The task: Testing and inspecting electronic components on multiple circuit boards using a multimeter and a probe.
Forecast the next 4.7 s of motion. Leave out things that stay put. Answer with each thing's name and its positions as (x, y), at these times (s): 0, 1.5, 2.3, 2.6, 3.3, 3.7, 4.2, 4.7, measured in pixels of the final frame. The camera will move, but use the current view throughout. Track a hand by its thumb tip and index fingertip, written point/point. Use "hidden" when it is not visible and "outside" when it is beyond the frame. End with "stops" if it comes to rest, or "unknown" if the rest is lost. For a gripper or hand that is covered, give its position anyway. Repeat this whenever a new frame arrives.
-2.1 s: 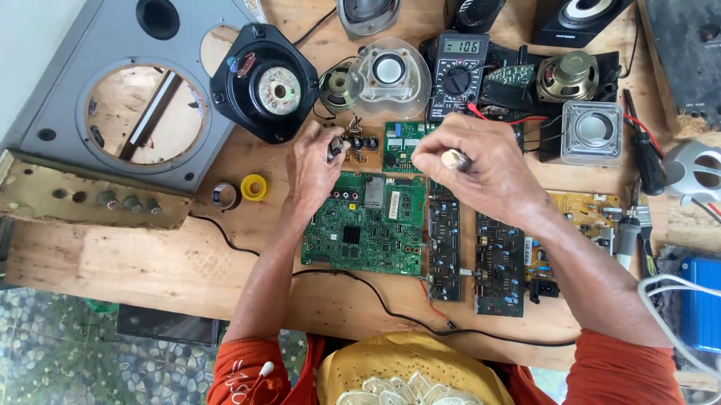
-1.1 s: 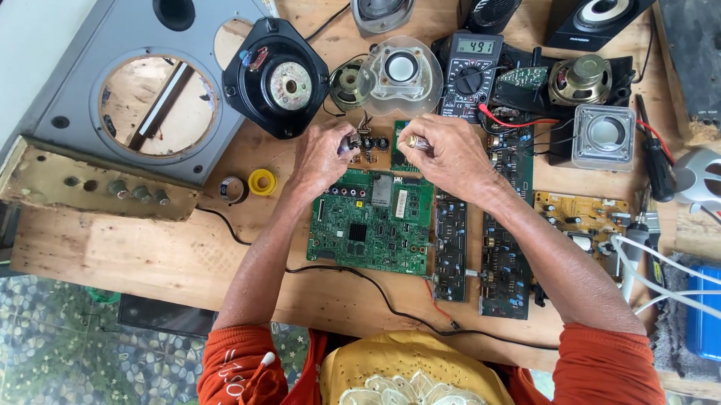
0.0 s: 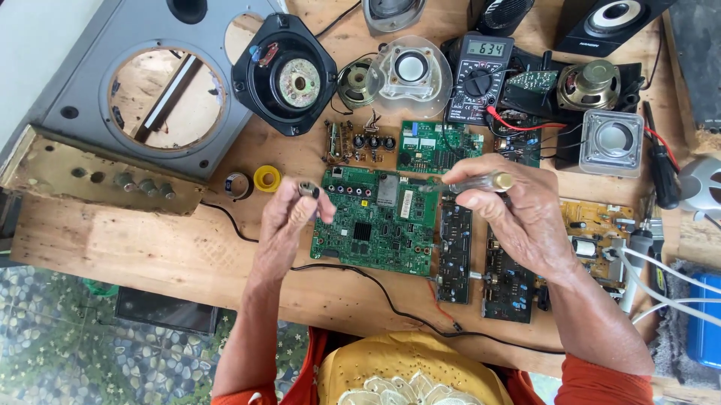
clear-handled tester screwdriver: (475, 183) (528, 224) (628, 237) (621, 243) (546, 217) (532, 213) (520, 210) (516, 211)
purple disposable lighter: (308, 192) (391, 235) (393, 234) (394, 237) (410, 230) (409, 229) stops
left hand: (305, 202)/(321, 203) (412, 229)/(392, 251) (412, 230)/(396, 249) (414, 233)/(399, 252) (425, 232)/(407, 246) (423, 233)/(404, 243) stops
right hand: (464, 198)/(453, 183) (529, 221)/(545, 211) (664, 244)/(667, 238) (646, 246)/(637, 248) (568, 208)/(567, 205) (550, 201)/(550, 199) (534, 200)/(541, 197) (529, 201)/(538, 200)

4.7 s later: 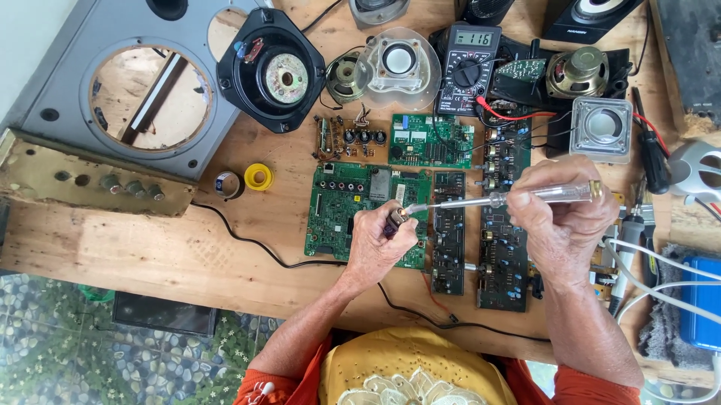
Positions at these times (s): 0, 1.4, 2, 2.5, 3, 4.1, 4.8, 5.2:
clear-handled tester screwdriver: (504, 199) (555, 176) (578, 187) (631, 157) (626, 134) (585, 102) (557, 105) (556, 106)
purple disposable lighter: (394, 222) (339, 204) (291, 201) (286, 202) (291, 210) stops
left hand: (412, 224)/(392, 235) (354, 200)/(344, 189) (303, 200)/(287, 188) (297, 203)/(282, 188) (364, 185)/(351, 171) (472, 179)/(481, 153) (474, 177)/(479, 157) (471, 158)/(477, 142)
right hand: (516, 188)/(525, 187) (590, 164)/(594, 164) (623, 167)/(616, 155) (653, 159)/(663, 145) (684, 119)/(684, 129) (599, 94)/(603, 94) (560, 103)/(566, 98) (559, 102)/(564, 98)

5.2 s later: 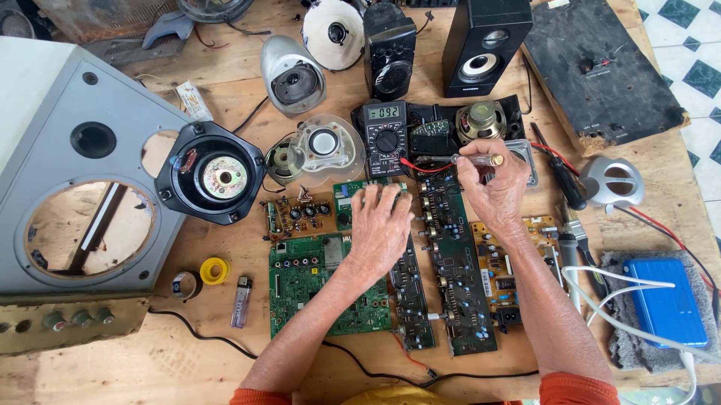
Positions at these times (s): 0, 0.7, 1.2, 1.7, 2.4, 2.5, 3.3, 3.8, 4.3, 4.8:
left hand: (406, 213)/(407, 198) (420, 127)/(431, 116) (421, 121)/(431, 106) (422, 121)/(429, 106) (420, 122)/(431, 109) (421, 122)/(431, 109) (427, 125)/(435, 114) (433, 128)/(437, 117) stops

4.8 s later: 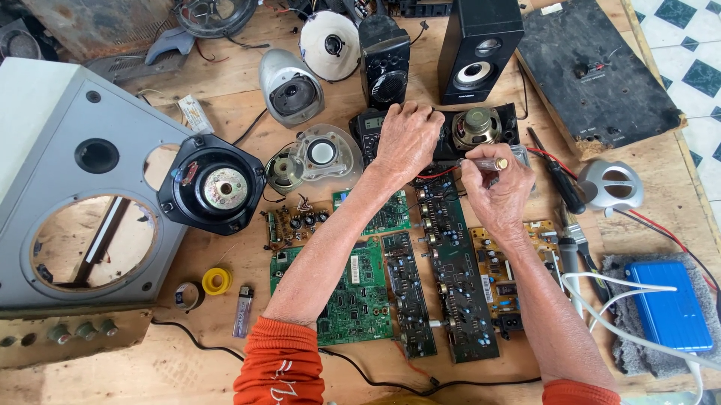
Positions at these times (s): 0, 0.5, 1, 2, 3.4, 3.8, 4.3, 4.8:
left hand: (431, 136)/(434, 126) (432, 139)/(434, 126) (433, 142)/(434, 128) (429, 142)/(430, 128) (427, 139)/(427, 129) (421, 142)/(425, 137) (418, 149)/(424, 151) (418, 151)/(424, 154)

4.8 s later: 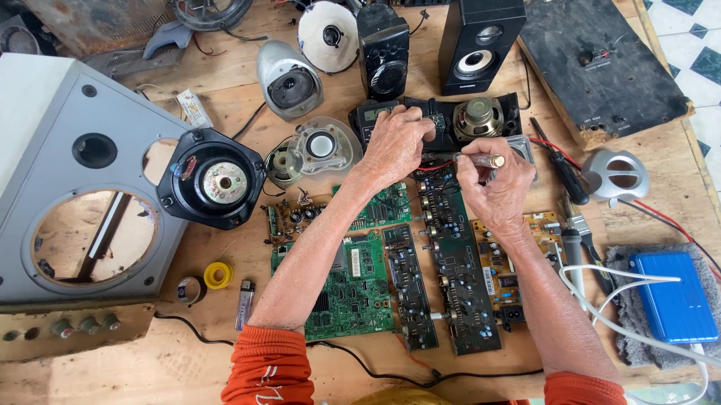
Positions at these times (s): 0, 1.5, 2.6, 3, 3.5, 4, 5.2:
clear-handled tester screwdriver: (464, 159) (486, 152) (462, 162) (476, 152) (513, 157) (528, 212) (446, 242)
left hand: (419, 143)/(425, 146) (419, 146)/(428, 148) (419, 132)/(413, 136) (419, 154)/(413, 142) (403, 220)/(406, 190) (356, 244)/(370, 211) (410, 233)/(392, 159)
right hand: (464, 153)/(466, 150) (502, 144)/(504, 143) (459, 155)/(461, 152) (484, 146)/(490, 145) (529, 144)/(527, 151) (496, 189)/(493, 191) (387, 239)/(388, 203)

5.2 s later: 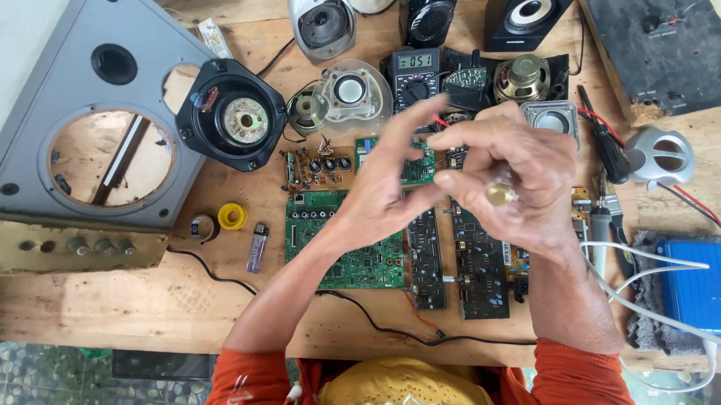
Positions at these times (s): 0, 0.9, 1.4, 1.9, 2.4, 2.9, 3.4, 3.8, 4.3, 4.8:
clear-handled tester screwdriver: (498, 189) (621, 158) (446, 220) (405, 227) (398, 240) (385, 241) (386, 238) (384, 244) (386, 250) (379, 243)
left hand: (448, 184)/(442, 99) (424, 184)/(409, 139) (405, 201)/(441, 181) (377, 202)/(395, 183) (384, 213)/(389, 197) (388, 222)/(377, 213) (385, 221)/(375, 205) (380, 223)/(376, 214) (369, 218)/(368, 213) (365, 218)/(357, 215)
right hand: (432, 181)/(437, 141) (667, 144)/(619, 83) (429, 255)/(435, 230) (413, 245)/(398, 245) (407, 256)/(389, 257) (408, 264)/(379, 255) (386, 258)/(383, 243) (392, 257)/(376, 253) (398, 255)/(379, 260) (393, 260)/(380, 266)

